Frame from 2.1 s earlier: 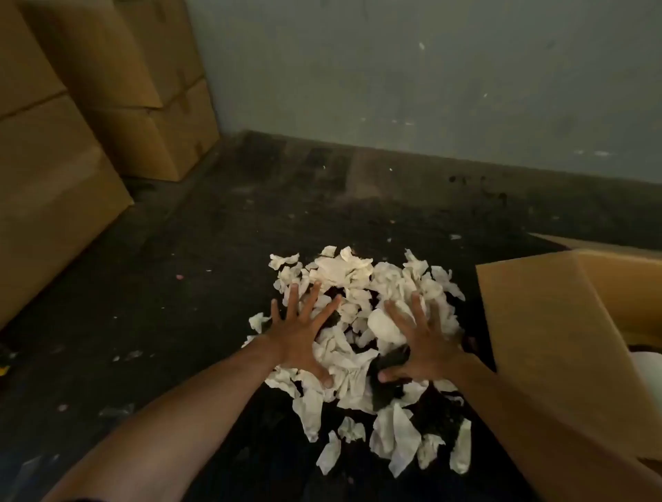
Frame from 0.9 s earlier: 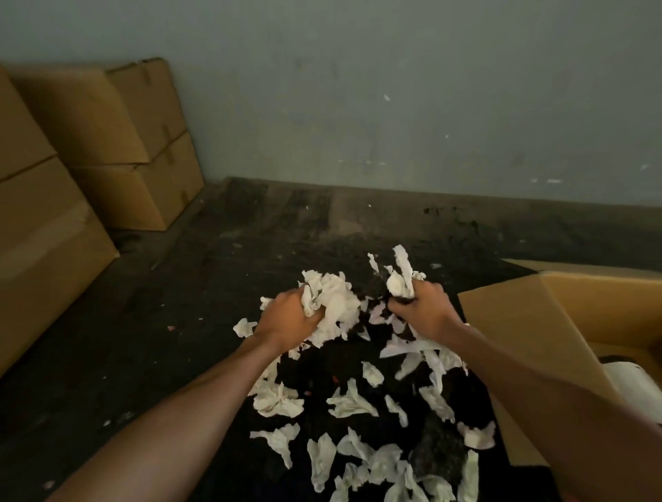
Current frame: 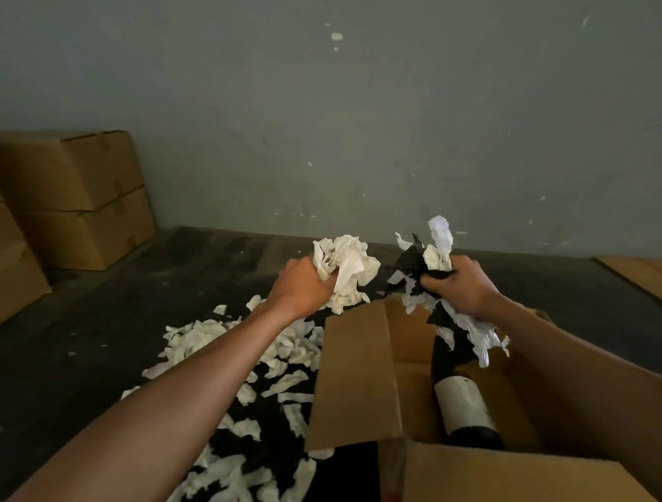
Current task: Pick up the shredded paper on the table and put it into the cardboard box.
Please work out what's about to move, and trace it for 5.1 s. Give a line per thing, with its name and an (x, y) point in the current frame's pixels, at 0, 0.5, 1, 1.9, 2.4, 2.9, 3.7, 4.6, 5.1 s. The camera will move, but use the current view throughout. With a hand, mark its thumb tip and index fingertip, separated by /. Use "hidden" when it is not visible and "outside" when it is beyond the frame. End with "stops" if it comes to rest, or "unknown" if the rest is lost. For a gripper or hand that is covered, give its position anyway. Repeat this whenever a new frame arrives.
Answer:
handful of shredded paper: (346, 269) (457, 304) (449, 381) hidden hidden hidden hidden hidden hidden
handful of shredded paper: (437, 269) (507, 320) (516, 341) hidden hidden hidden hidden hidden hidden
left hand: (341, 270)/(329, 284) (464, 306)/(459, 319) (475, 366)/(418, 333) (455, 447)/(440, 455) (446, 417)/(445, 422) (449, 378)/(443, 384) (447, 409)/(435, 414) (467, 431)/(459, 439) (444, 354)/(448, 316)
right hand: (421, 280)/(428, 284) (493, 330)/(493, 327) (503, 356)/(489, 333) (528, 423)/(504, 423) (520, 402)/(510, 403) (469, 387)/(456, 372) (524, 400)/(496, 379) (531, 417)/(517, 412) (479, 343)/(481, 308)

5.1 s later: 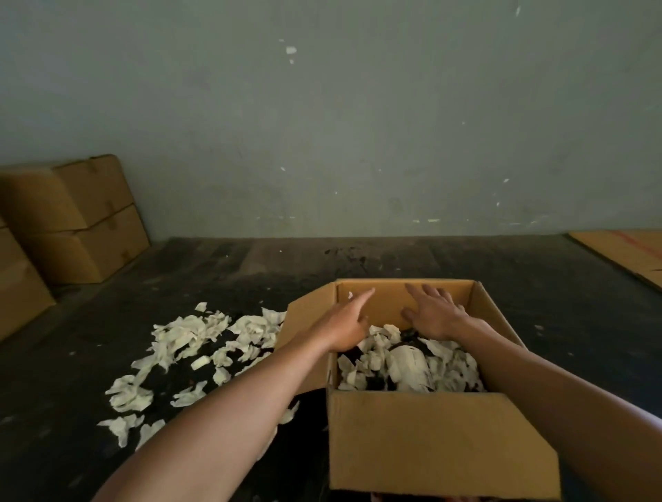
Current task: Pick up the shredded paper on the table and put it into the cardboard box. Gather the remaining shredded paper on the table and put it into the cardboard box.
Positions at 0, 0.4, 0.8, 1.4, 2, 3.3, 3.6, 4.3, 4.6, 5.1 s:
handful of shredded paper: hidden hidden hidden hidden (151, 345) (159, 325) (174, 325) (154, 349) (148, 375) (158, 367)
handful of shredded paper: hidden hidden hidden hidden (228, 339) (239, 328) (256, 333) (198, 350) (194, 378) (197, 356)
left hand: (367, 320)/(373, 288) (370, 346)/(368, 328) (355, 319)/(360, 307) (177, 454)/(161, 404) (154, 498)/(122, 438) (155, 347)/(152, 329) (178, 309)/(178, 299) (160, 407)/(186, 353) (164, 406)/(172, 377) (161, 377)/(165, 366)
right hand: (400, 309)/(407, 280) (394, 341)/(409, 317) (402, 328)/(413, 307) (187, 448)/(202, 400) (200, 478)/(249, 405) (254, 310)/(274, 308) (262, 299)/(277, 303) (184, 408)/(200, 359) (198, 422)/(202, 384) (205, 364)/(221, 354)

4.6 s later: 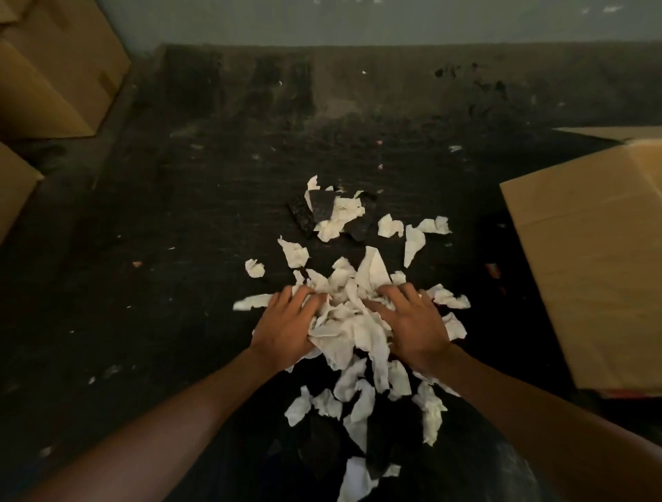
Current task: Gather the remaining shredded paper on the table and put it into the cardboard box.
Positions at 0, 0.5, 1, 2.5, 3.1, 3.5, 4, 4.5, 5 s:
handful of shredded paper: (326, 319) (331, 303) (318, 318) outside hidden hidden hidden hidden hidden
handful of shredded paper: (372, 305) (372, 277) (456, 237) outside hidden hidden hidden hidden hidden
left hand: (331, 338)/(322, 298) (312, 302)/(305, 284) (293, 298)/(276, 282) outside outside outside outside outside outside
right hand: (379, 351)/(366, 302) (374, 282)/(380, 260) (450, 240)/(455, 240) outside outside outside outside outside outside

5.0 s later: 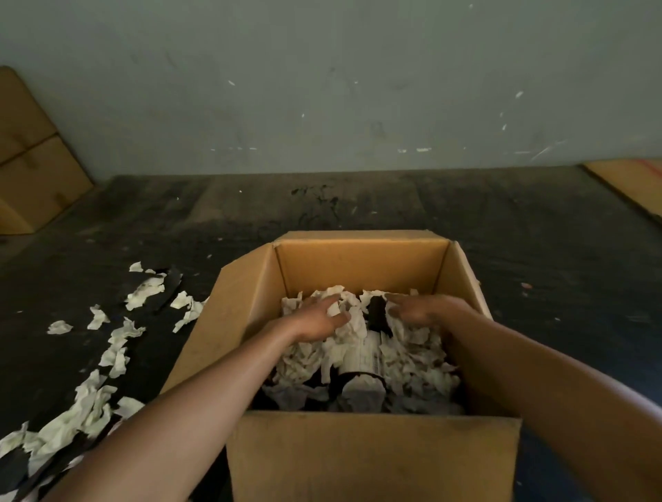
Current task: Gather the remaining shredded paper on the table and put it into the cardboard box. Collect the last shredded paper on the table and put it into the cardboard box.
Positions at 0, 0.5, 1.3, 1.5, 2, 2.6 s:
left hand: (353, 311)/(340, 296) (324, 322)/(313, 317) (336, 373)/(335, 380) (316, 331)/(323, 335) (93, 348)/(103, 314) outside
right hand: (392, 312)/(386, 298) (406, 323)/(407, 317) (393, 401)/(391, 402) (373, 339)/(370, 350) (151, 352)/(180, 303) outside/(82, 464)

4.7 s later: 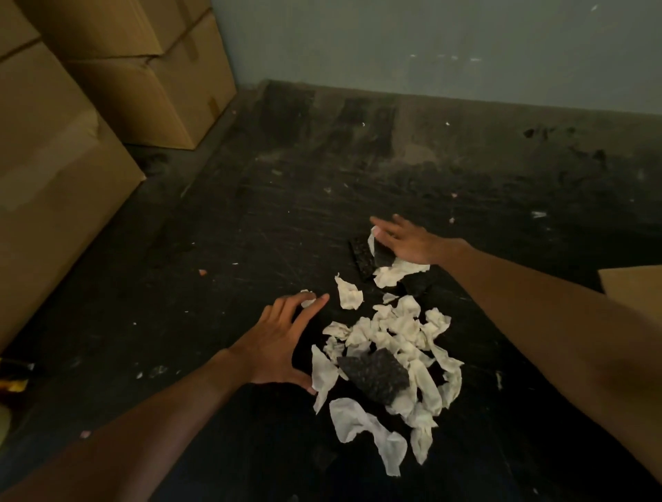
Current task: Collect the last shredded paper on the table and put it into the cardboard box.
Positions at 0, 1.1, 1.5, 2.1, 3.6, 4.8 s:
handful of shredded paper: (362, 367) (356, 373) (344, 370) (345, 289) outside hidden
handful of shredded paper: (393, 265) (398, 385) (402, 373) (481, 318) outside hidden
left hand: (319, 391)/(325, 294) (370, 386)/(371, 334) (363, 369)/(357, 350) (342, 310)/(339, 296) outside outside
right hand: (375, 233)/(371, 222) (401, 410)/(388, 364) (404, 383)/(398, 348) (475, 315)/(487, 340) outside outside

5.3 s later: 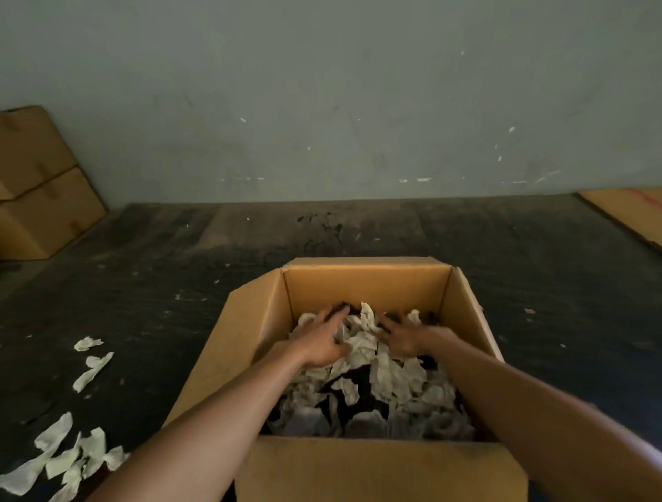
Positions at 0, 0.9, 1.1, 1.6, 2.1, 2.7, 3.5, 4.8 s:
small wad of white paper scraps: (92, 368) (92, 368) (92, 368) (92, 368) (92, 368) (92, 368) (87, 363) (118, 345)
small wad of white paper scraps: (70, 459) (70, 459) (70, 459) (70, 459) (70, 459) (70, 459) (73, 411) (119, 426)
left hand: (355, 345)/(349, 308) (347, 417)/(345, 418) (345, 423)/(339, 425) (303, 333)/(308, 316) (40, 485)/(27, 419) outside (49, 385)/(59, 343) (101, 354)/(108, 341)
right hand: (377, 340)/(376, 320) (416, 412)/(420, 412) (419, 424)/(419, 424) (338, 348)/(341, 330) outside/(70, 436) outside/(95, 474) (9, 463)/(34, 417) (91, 431)/(103, 429)

